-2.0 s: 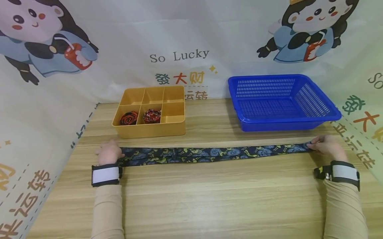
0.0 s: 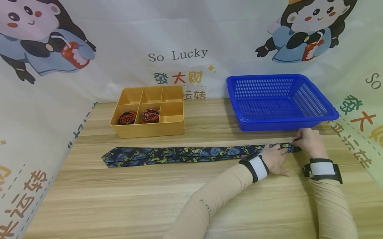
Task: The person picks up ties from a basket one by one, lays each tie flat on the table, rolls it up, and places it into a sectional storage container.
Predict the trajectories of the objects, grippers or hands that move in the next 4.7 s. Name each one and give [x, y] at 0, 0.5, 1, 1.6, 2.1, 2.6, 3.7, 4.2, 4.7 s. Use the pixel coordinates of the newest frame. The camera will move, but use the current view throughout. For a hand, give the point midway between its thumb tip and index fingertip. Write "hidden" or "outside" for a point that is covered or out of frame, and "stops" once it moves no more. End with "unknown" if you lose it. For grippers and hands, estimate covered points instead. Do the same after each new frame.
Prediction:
navy floral necktie: [197, 155] [197, 154] [197, 154] [195, 155] [195, 154] [194, 154] [191, 155] [188, 155] [187, 155]

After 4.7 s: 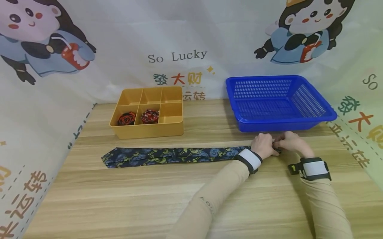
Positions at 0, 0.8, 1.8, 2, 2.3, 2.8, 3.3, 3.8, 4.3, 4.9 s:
navy floral necktie: [187, 155] [185, 155] [183, 155] [183, 156] [182, 156] [181, 155] [180, 155] stops
left hand: [264, 148] [254, 145] [256, 146] [255, 146] [251, 146] [245, 147] [245, 148] unknown
right hand: [263, 143] [258, 142] [257, 145] [256, 144] [252, 145] [248, 145] [246, 144] [244, 144] [242, 146] [239, 144]

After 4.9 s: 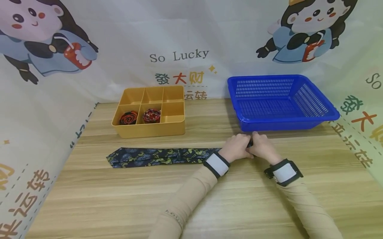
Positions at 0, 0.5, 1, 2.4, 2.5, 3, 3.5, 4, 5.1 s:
navy floral necktie: [180, 156] [180, 156] [178, 156] [175, 156] [173, 156] [173, 156] [173, 157] [172, 156] [169, 155]
left hand: [243, 148] [239, 149] [235, 148] [208, 149] [206, 149] [219, 148] [223, 150] [222, 151] [215, 150]
right hand: [240, 143] [238, 148] [235, 147] [233, 145] [233, 145] [226, 145] [225, 145] [223, 146] [215, 148]

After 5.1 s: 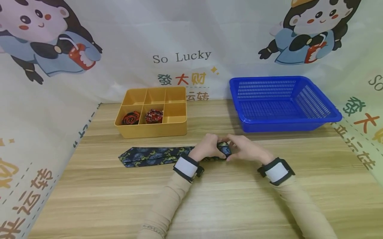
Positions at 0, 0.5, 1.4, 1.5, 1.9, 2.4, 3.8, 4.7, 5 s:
navy floral necktie: [171, 155] [171, 152] [172, 153] [172, 153] [173, 153] [174, 153] [177, 152] [178, 148] [178, 147]
left hand: [216, 150] [201, 150] [217, 148] [215, 148] [215, 151] [215, 147] [214, 148] [211, 147] [206, 144]
right hand: [217, 148] [221, 149] [213, 148] [212, 149] [215, 152] [212, 149] [210, 152] [209, 139] [208, 141]

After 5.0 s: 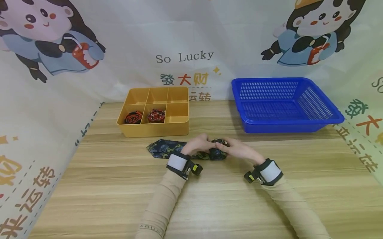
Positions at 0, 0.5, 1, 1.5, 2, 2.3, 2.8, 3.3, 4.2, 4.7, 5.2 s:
navy floral necktie: [180, 147] [208, 154] [216, 159] [227, 154] [230, 152] [231, 151] [230, 151] [230, 149] stops
left hand: [208, 144] [194, 148] [207, 152] [223, 150] [223, 150] [221, 147] [222, 147] [222, 146] [218, 143] [218, 143] [222, 144]
right hand: [210, 141] [220, 141] [220, 147] [223, 141] [222, 142] [223, 145] [221, 145] [222, 145] [220, 143] [218, 140] [217, 139]

